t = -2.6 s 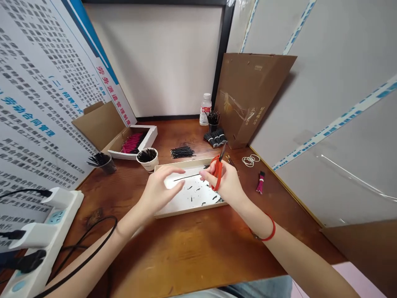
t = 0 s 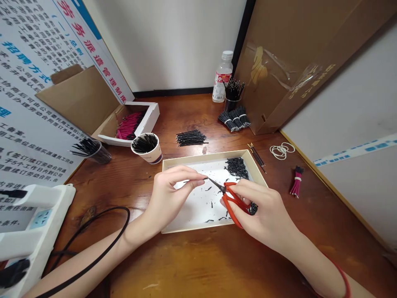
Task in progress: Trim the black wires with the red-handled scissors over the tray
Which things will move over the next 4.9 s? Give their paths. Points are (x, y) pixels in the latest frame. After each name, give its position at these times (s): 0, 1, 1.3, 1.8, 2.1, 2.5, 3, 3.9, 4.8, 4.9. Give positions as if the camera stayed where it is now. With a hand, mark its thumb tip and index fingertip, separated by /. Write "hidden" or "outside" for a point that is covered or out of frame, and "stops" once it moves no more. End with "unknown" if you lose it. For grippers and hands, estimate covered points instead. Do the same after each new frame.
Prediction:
right hand: (226, 196)/(226, 203) (226, 196)/(226, 203) (226, 196)/(230, 207) (225, 196)/(227, 204) (227, 197)/(227, 205) (226, 197)/(224, 202) (226, 196)/(232, 210) (226, 197)/(234, 211) (225, 196)/(226, 203) (226, 197)/(227, 205)

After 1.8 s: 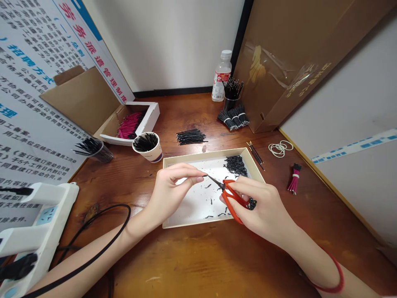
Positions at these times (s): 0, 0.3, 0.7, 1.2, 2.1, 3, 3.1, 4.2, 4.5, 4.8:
red-handled scissors: (229, 193) (230, 192) (228, 193) (228, 192) (229, 193) (229, 193) (228, 193) (230, 191) (222, 180) (227, 178)
left hand: (203, 178)/(209, 177) (203, 178)/(209, 177) (203, 177)/(209, 177) (203, 177)/(209, 177) (203, 178)/(209, 177) (203, 177)/(209, 177) (203, 177)/(209, 177) (203, 175)/(208, 177) (200, 173)/(201, 172) (199, 171)/(202, 172)
right hand: (224, 193)/(225, 200) (225, 193)/(226, 201) (224, 194)/(223, 199) (225, 192)/(230, 205) (224, 193)/(232, 207) (224, 193)/(224, 199) (225, 193)/(225, 201) (226, 189)/(231, 199) (223, 184)/(238, 193) (218, 177)/(230, 190)

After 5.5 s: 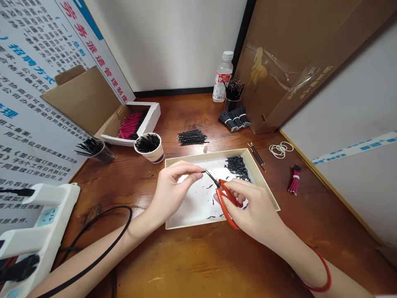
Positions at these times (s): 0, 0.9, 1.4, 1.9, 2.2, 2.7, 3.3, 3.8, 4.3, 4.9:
right hand: (219, 192)/(223, 203) (221, 192)/(219, 202) (220, 192)/(225, 205) (220, 192)/(225, 204) (222, 191)/(226, 203) (223, 190)/(225, 197) (222, 189)/(226, 198) (222, 189)/(226, 196) (220, 189)/(222, 194) (220, 189)/(225, 200)

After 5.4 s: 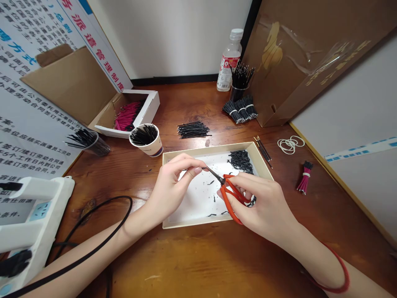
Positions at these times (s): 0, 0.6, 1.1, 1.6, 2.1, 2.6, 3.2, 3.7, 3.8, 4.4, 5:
red-handled scissors: (228, 189) (229, 186) (234, 188) (226, 190) (226, 190) (229, 188) (229, 188) (263, 189) (264, 190) (263, 190) (238, 180)
short black wire: (195, 169) (195, 168) (195, 168) (194, 170) (193, 171) (197, 171) (196, 171) (216, 188) (218, 190) (218, 190) (200, 170)
left hand: (201, 167)/(210, 171) (201, 165)/(209, 172) (203, 168)/(206, 167) (203, 170)/(204, 171) (202, 170)/(203, 172) (207, 172)/(206, 174) (204, 173)/(206, 174) (223, 194)/(220, 198) (224, 195)/(220, 199) (225, 200)/(218, 200) (209, 172)/(207, 173)
right hand: (224, 189)/(224, 193) (225, 187)/(233, 199) (227, 187)/(239, 199) (221, 190)/(226, 200) (221, 191)/(226, 202) (222, 187)/(235, 203) (220, 187)/(230, 201) (252, 184)/(227, 184) (256, 184)/(228, 185) (258, 190)/(230, 187) (229, 177)/(227, 184)

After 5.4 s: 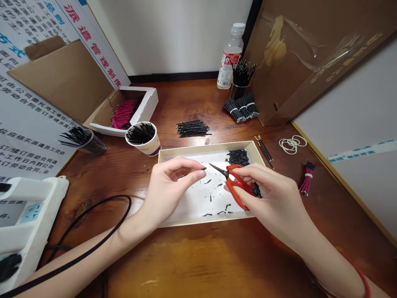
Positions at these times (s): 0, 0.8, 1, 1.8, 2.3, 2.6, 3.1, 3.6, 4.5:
red-handled scissors: (232, 180) (232, 185) (230, 186) stops
right hand: (233, 184)/(228, 180) (231, 188)/(230, 185) (230, 187)/(227, 186) (228, 187)/(225, 187) (230, 186)/(228, 188) (229, 189)/(227, 188) (229, 189)/(226, 189) stops

